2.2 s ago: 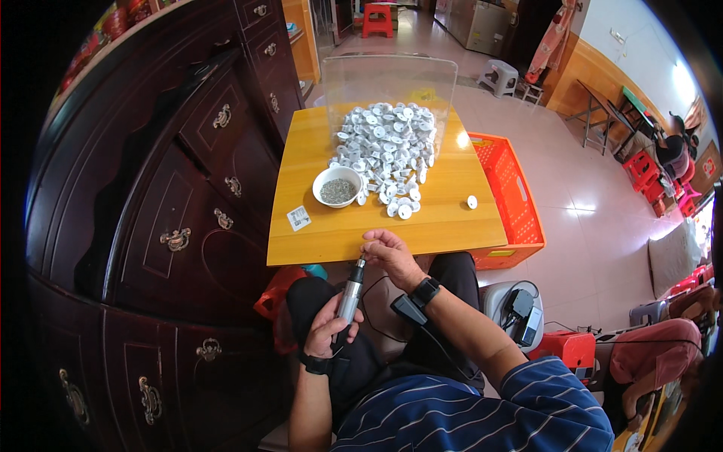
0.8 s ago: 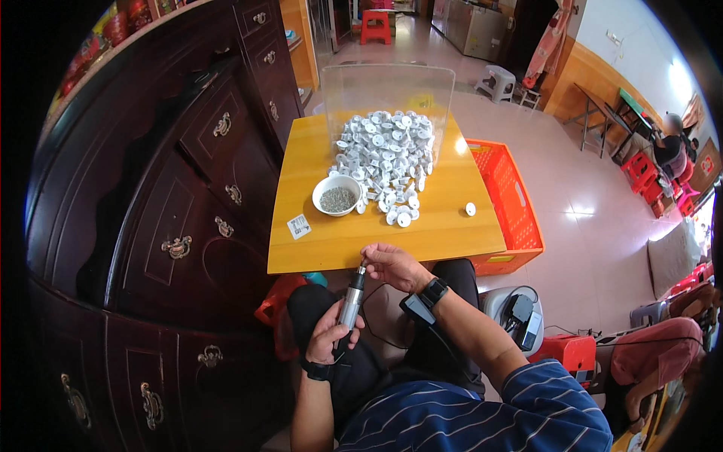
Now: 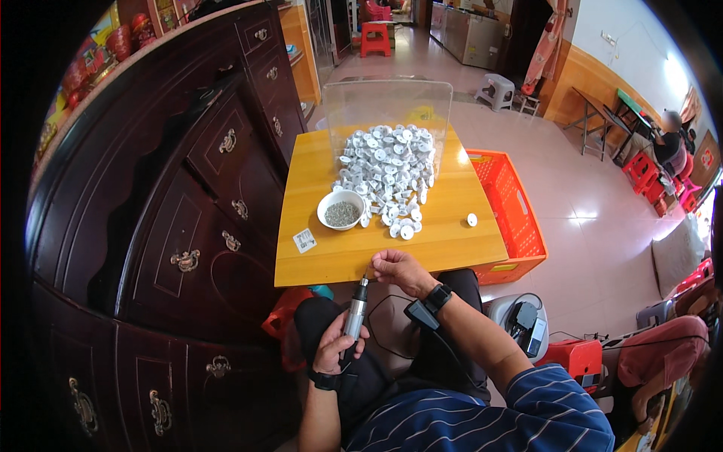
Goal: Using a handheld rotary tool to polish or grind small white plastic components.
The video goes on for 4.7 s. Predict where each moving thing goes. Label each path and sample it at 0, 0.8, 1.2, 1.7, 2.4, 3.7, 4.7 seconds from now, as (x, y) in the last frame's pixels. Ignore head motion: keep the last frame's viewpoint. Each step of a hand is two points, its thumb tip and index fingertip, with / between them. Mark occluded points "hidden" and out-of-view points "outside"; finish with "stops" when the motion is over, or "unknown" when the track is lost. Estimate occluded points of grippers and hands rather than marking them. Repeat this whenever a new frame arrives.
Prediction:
right hand: (374, 261)/(371, 262) (374, 260)/(373, 259) (375, 261)/(372, 260) (375, 266)/(374, 262) (377, 267)/(377, 263) (379, 269)/(374, 262) (410, 234)/(410, 224)

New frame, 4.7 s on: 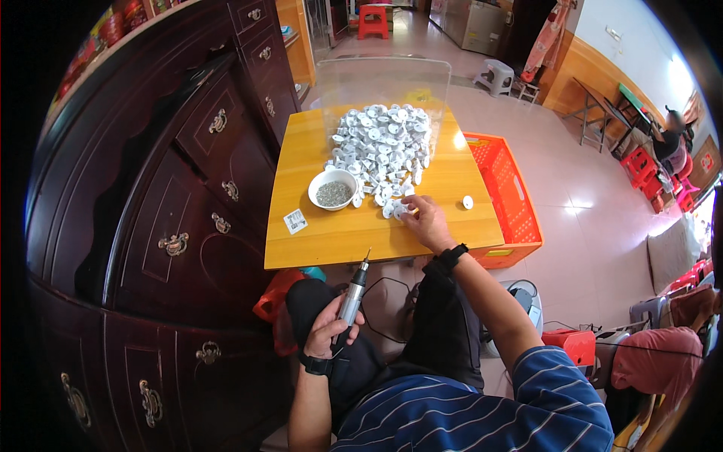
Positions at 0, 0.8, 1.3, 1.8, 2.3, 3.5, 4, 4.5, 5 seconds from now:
small white plastic component: (401, 210) (394, 230) (383, 240) (381, 244) (381, 245) (378, 248) (379, 248) (430, 222) (475, 198)
left hand: (344, 322)/(356, 294) (344, 322)/(356, 296) (350, 317)/(361, 296) (356, 310)/(364, 288) (356, 310)/(364, 288) (355, 310)/(364, 294) (353, 311)/(365, 297) stops
right hand: (405, 215)/(404, 205) (391, 229)/(389, 222) (380, 241)/(378, 232) (380, 246)/(376, 238) (380, 247)/(376, 238) (378, 250)/(375, 240) (378, 249)/(376, 241) (447, 219)/(444, 215) (391, 196)/(392, 196)

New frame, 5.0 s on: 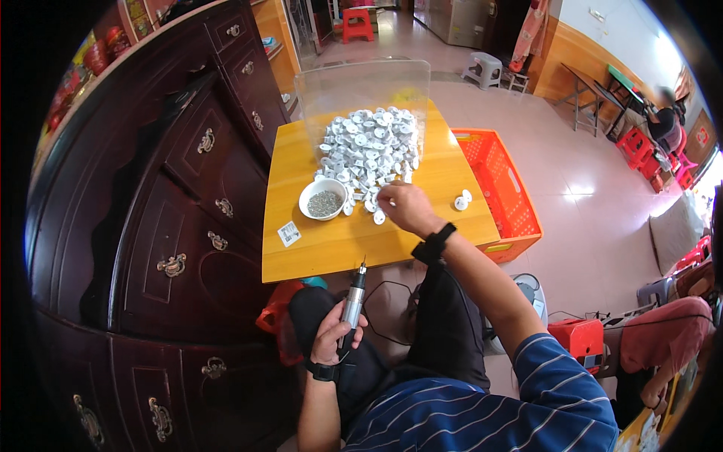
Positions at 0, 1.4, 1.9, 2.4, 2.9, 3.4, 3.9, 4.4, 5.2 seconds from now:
right hand: (380, 201)/(382, 201) (326, 200)/(329, 197) (323, 203)/(329, 199) (367, 225)/(368, 233) (363, 251)/(363, 248) (361, 251)/(362, 248) (364, 254)/(365, 252) (365, 256)/(365, 254) (364, 260)/(357, 248)

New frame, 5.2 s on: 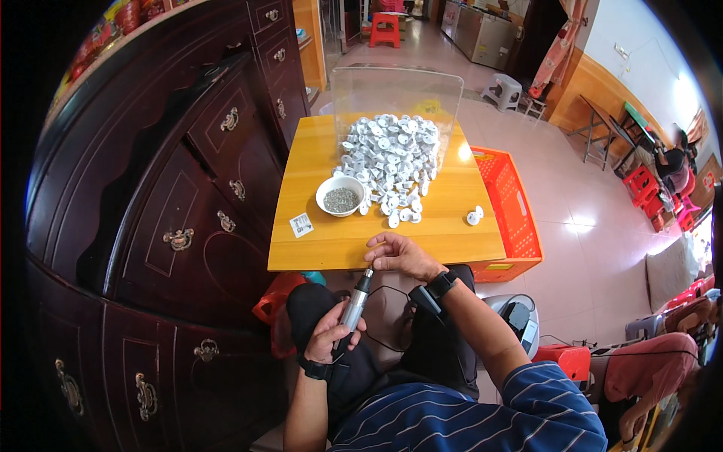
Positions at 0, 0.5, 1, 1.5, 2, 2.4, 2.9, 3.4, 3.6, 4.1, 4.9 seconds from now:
small white plastic component: (416, 217) (416, 217) (420, 217) (409, 227) (389, 244) (386, 246) (383, 248) (383, 250) stops
right hand: (375, 261)/(369, 248) (417, 218)/(420, 210) (415, 220)/(418, 215) (415, 227)/(409, 218) (388, 242)/(384, 238) (383, 247)/(380, 241) (382, 250)/(379, 243) (382, 253)/(379, 245) stops

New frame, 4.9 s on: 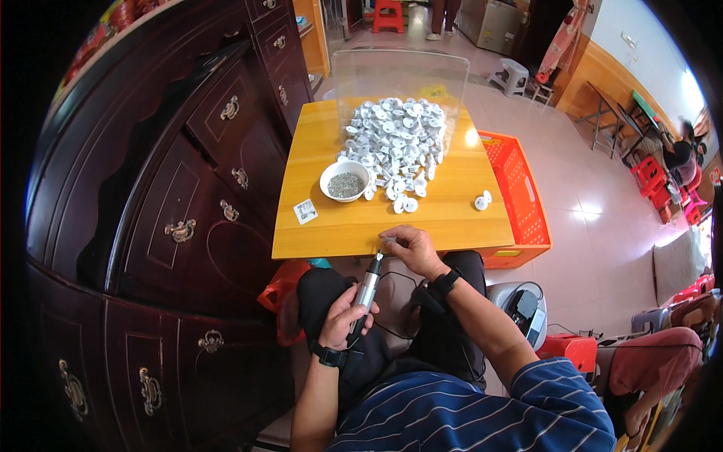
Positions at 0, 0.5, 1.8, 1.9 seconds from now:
small white plastic component: (387, 241) (392, 236) (470, 202) (470, 202)
right hand: (387, 243)/(383, 235) (389, 237)/(386, 232) (358, 189)/(359, 190) (357, 188)/(358, 189)

